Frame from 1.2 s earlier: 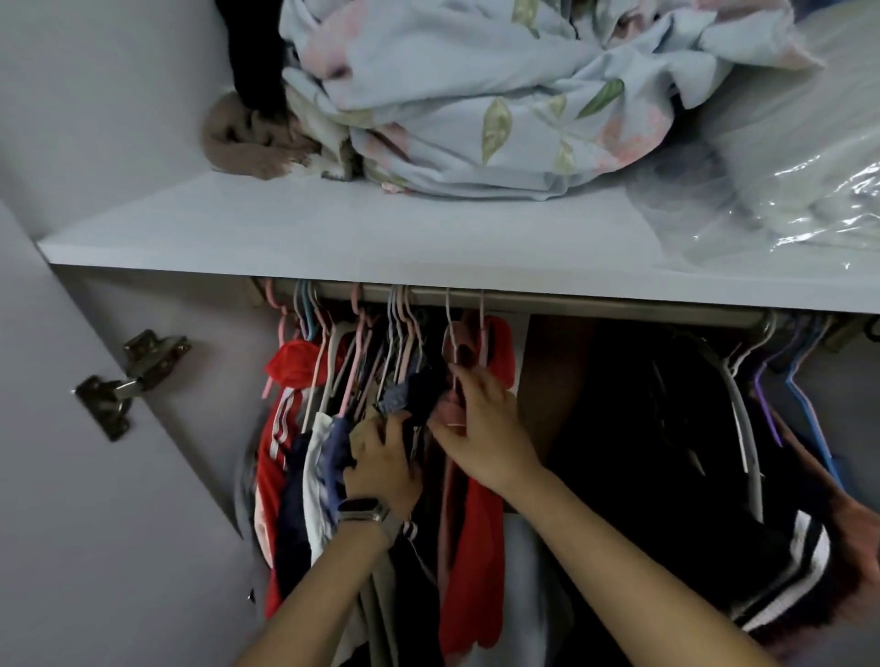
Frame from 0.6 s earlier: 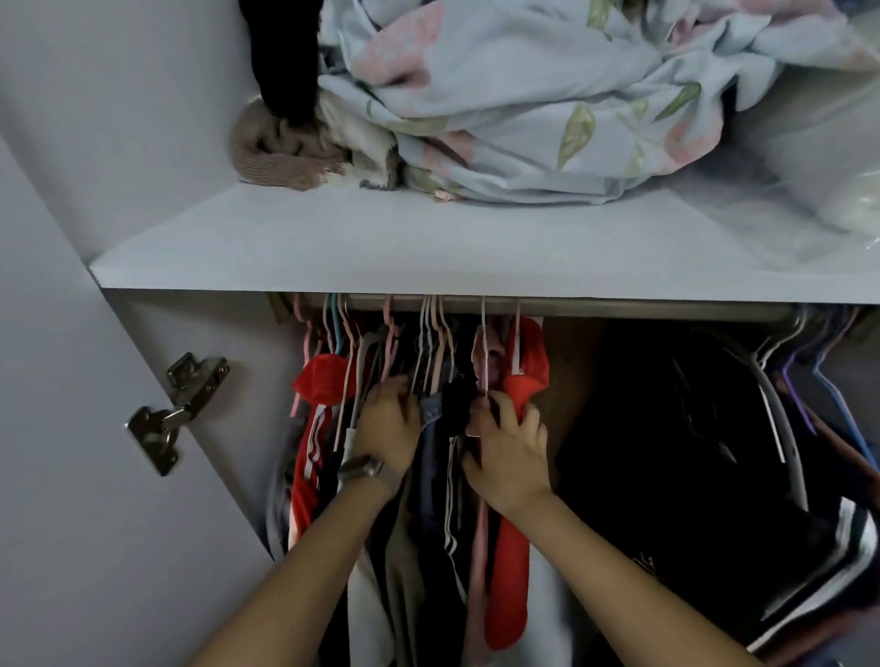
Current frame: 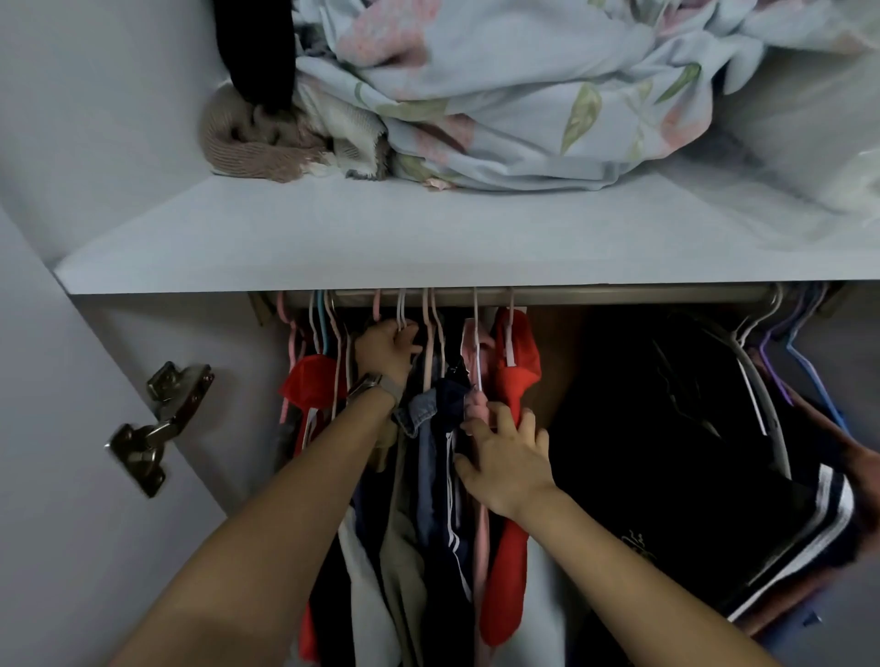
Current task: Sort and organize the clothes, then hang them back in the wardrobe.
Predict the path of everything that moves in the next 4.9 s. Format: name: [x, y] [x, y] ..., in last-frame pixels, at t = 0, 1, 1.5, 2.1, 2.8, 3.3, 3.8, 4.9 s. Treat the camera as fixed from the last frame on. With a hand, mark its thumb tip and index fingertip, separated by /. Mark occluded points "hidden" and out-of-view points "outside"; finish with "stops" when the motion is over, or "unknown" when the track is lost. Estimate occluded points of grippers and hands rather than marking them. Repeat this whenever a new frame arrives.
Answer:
bunch of white and navy clothes on hangers: [364, 516] [357, 531] [351, 531] [364, 530] [362, 557] stops
left hand: [407, 328]/[414, 332] [395, 451]/[355, 396] [364, 401]/[335, 350] [391, 425]/[382, 397] [488, 632]/[502, 607] outside unknown
right hand: [455, 451]/[464, 414] [425, 462]/[469, 401] [434, 468]/[457, 420] [480, 459]/[477, 413] [603, 635]/[583, 593] unknown

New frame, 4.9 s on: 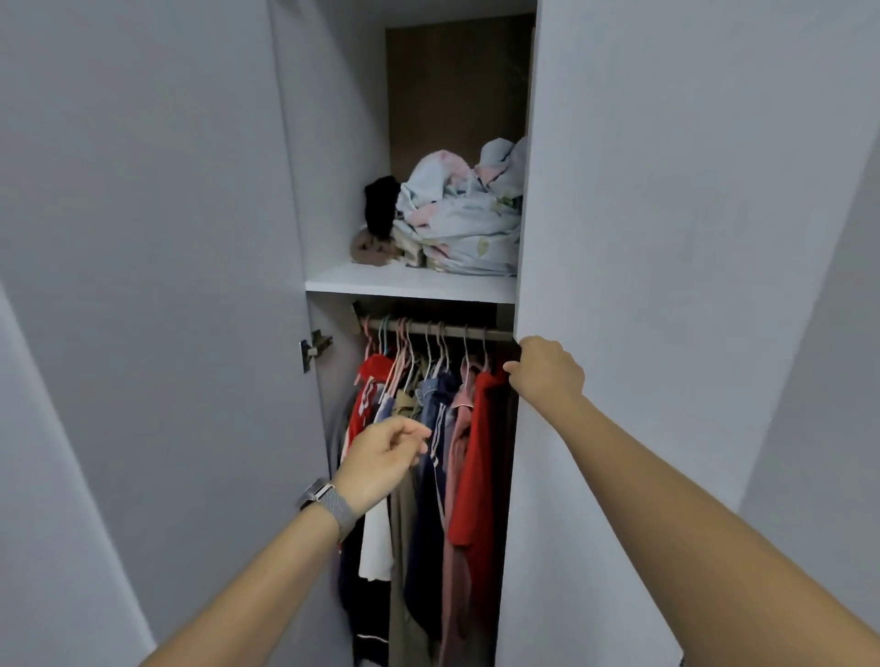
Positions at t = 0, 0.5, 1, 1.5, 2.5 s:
white wardrobe door with black handle: [674, 330] [597, 302] [560, 333] [624, 331] [663, 269]
plain white wardrobe door: [172, 330] [172, 330] [176, 352] [286, 341] [395, 253]
left hand: [416, 433]/[434, 436] [267, 397]/[277, 378] [97, 433]/[82, 461] [300, 406]/[311, 364] [446, 364]/[464, 328]
right hand: [513, 363]/[525, 365] [475, 398]/[485, 410] [342, 419]/[325, 405] [493, 384]/[493, 361] [580, 396]/[571, 342]

